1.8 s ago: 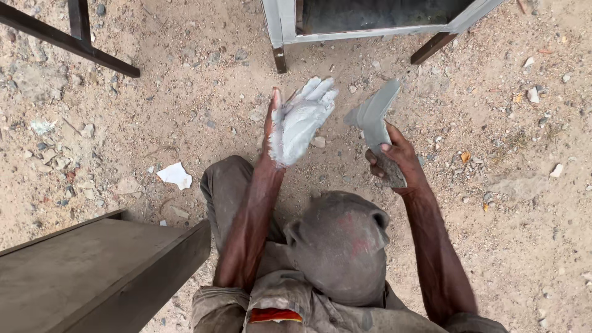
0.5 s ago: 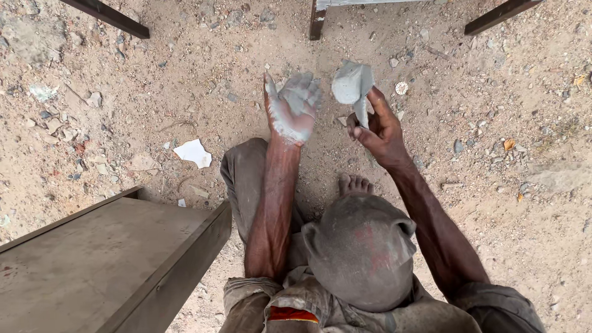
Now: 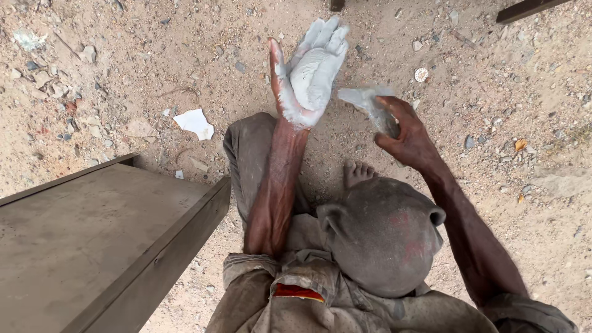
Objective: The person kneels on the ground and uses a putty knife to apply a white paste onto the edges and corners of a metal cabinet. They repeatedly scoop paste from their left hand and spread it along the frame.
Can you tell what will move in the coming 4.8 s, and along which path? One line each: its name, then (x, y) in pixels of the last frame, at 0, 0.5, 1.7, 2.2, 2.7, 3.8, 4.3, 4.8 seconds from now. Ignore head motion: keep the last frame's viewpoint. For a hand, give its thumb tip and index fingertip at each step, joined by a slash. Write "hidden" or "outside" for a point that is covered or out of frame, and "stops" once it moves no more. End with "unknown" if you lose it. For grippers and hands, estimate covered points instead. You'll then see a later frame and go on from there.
T-shaped putty knife: (374, 105) (395, 97) (392, 26) (378, 22) (385, 25) (376, 22) (397, 105) (438, 56)
left hand: (273, 49)/(322, 28) (264, 39)/(301, 40) (262, 96)/(294, 92) (263, 99)/(294, 95) (267, 98)/(298, 93) (269, 97)/(298, 92) (298, 79)/(343, 61) (281, 74)/(316, 53)
right hand: (375, 138)/(375, 96) (392, 114)/(392, 87) (367, 24)/(410, 6) (361, 19)/outside (365, 14)/outside (362, 39)/(394, 7) (387, 140)/(382, 99) (441, 100)/(449, 56)

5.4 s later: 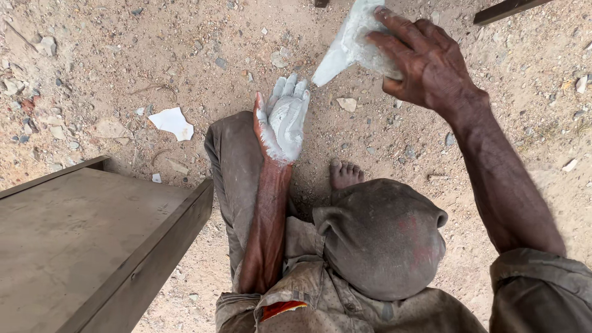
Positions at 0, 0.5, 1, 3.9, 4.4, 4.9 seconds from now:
T-shaped putty knife: (362, 42) (408, 116) (403, 113) (434, 60) (440, 46) (445, 32)
left hand: (254, 95)/(283, 76) (275, 72)/(327, 55) (306, 42)/(327, 45) (285, 101)/(303, 104) (281, 107)/(296, 111) (287, 107)/(300, 112)
right hand: (386, 80)/(375, 38) (419, 136)/(400, 110) (408, 133)/(394, 103) (419, 43)/(467, 24) unknown

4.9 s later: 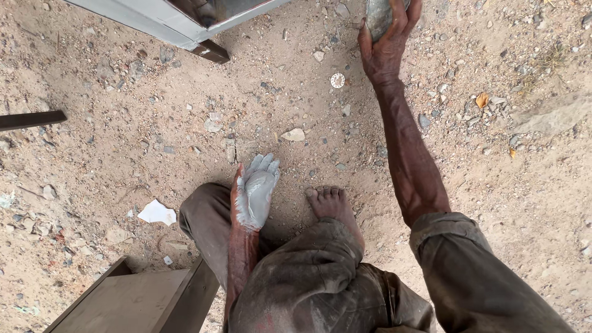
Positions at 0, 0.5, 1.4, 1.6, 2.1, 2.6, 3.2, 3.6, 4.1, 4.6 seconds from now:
T-shaped putty knife: (352, 27) (350, 10) (331, 4) (333, 18) (363, 6) (367, 20) (367, 18) (355, 22) (356, 134) (290, 179)
left hand: (238, 166)/(261, 155) (238, 167)/(262, 157) (240, 171)/(262, 161) (243, 170)/(266, 161) (248, 168)/(272, 158) (252, 165)/(276, 156) (251, 166)/(274, 156) (255, 161)/(279, 151) (233, 135)/(270, 105) (217, 167)/(257, 121)

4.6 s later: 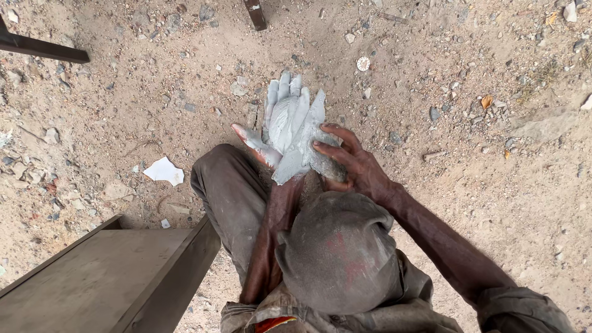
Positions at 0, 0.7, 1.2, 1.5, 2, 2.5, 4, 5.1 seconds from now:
T-shaped putty knife: (310, 143) (379, 19) (363, 24) (358, 23) (369, 110) (374, 90) (396, 89) outside
left hand: (244, 120)/(290, 82) (221, 142)/(250, 120) (226, 145)/(254, 126) (233, 130)/(261, 110) (253, 95)/(301, 68) (233, 101)/(271, 69) (276, 95)/(317, 78) (224, 134)/(256, 120)
right hand: (325, 181)/(315, 145) (364, 35)/outside (352, 26)/outside (349, 42)/outside (364, 149)/(352, 105) (377, 125)/(366, 88) (404, 118)/(386, 93) (375, 17)/outside

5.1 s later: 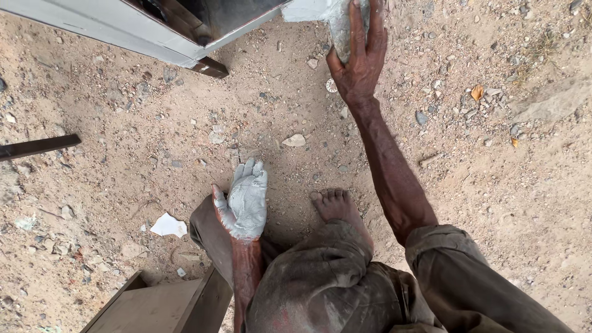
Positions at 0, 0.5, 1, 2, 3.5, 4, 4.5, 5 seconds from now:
T-shaped putty knife: (342, 17) (354, 52) (314, 154) (375, 20) (365, 16) (373, 20) (359, 26) (366, 129)
left hand: (212, 187)/(243, 162) (227, 160)/(259, 135) (230, 150)/(263, 114) (241, 151)/(263, 141) (249, 169)/(269, 161) (255, 167)/(274, 158) (252, 169)/(271, 161) (241, 136)/(283, 110)
right hand: (335, 37)/outside (346, 81)/(363, 34) (332, 188)/(326, 152) (368, 42)/outside (350, 17)/outside (357, 23)/outside (351, 42)/outside (378, 163)/(357, 125)

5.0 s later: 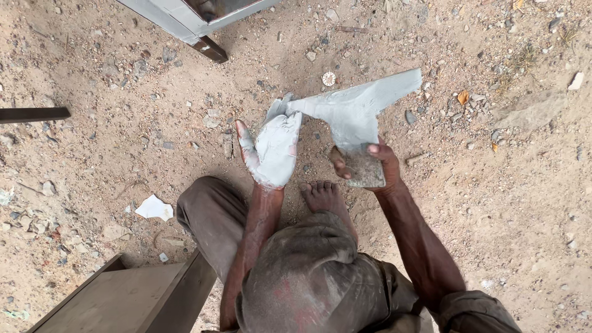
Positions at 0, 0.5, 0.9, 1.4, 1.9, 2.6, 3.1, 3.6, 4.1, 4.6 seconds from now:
T-shaped putty knife: (355, 122) (318, 123) (372, 22) (358, 27) (347, 128) (320, 49) (380, 26) (355, 126) (302, 37) (374, 60)
left hand: (234, 121)/(277, 98) (190, 130)/(232, 87) (209, 157)/(236, 131) (209, 165)/(235, 143) (236, 127)/(280, 107) (213, 158)/(241, 134) (227, 155)/(254, 133) (210, 145)/(254, 110) (180, 187)/(213, 155) (189, 161)/(222, 131)
right hand: (364, 154)/(347, 118) (329, 152)/(324, 115) (366, 50)/(391, 3) (349, 40)/outside (343, 164)/(334, 124) (333, 81)/(326, 39) (379, 47)/(387, 9) (363, 142)/(347, 118) (295, 58)/(306, 36) (375, 80)/(379, 52)

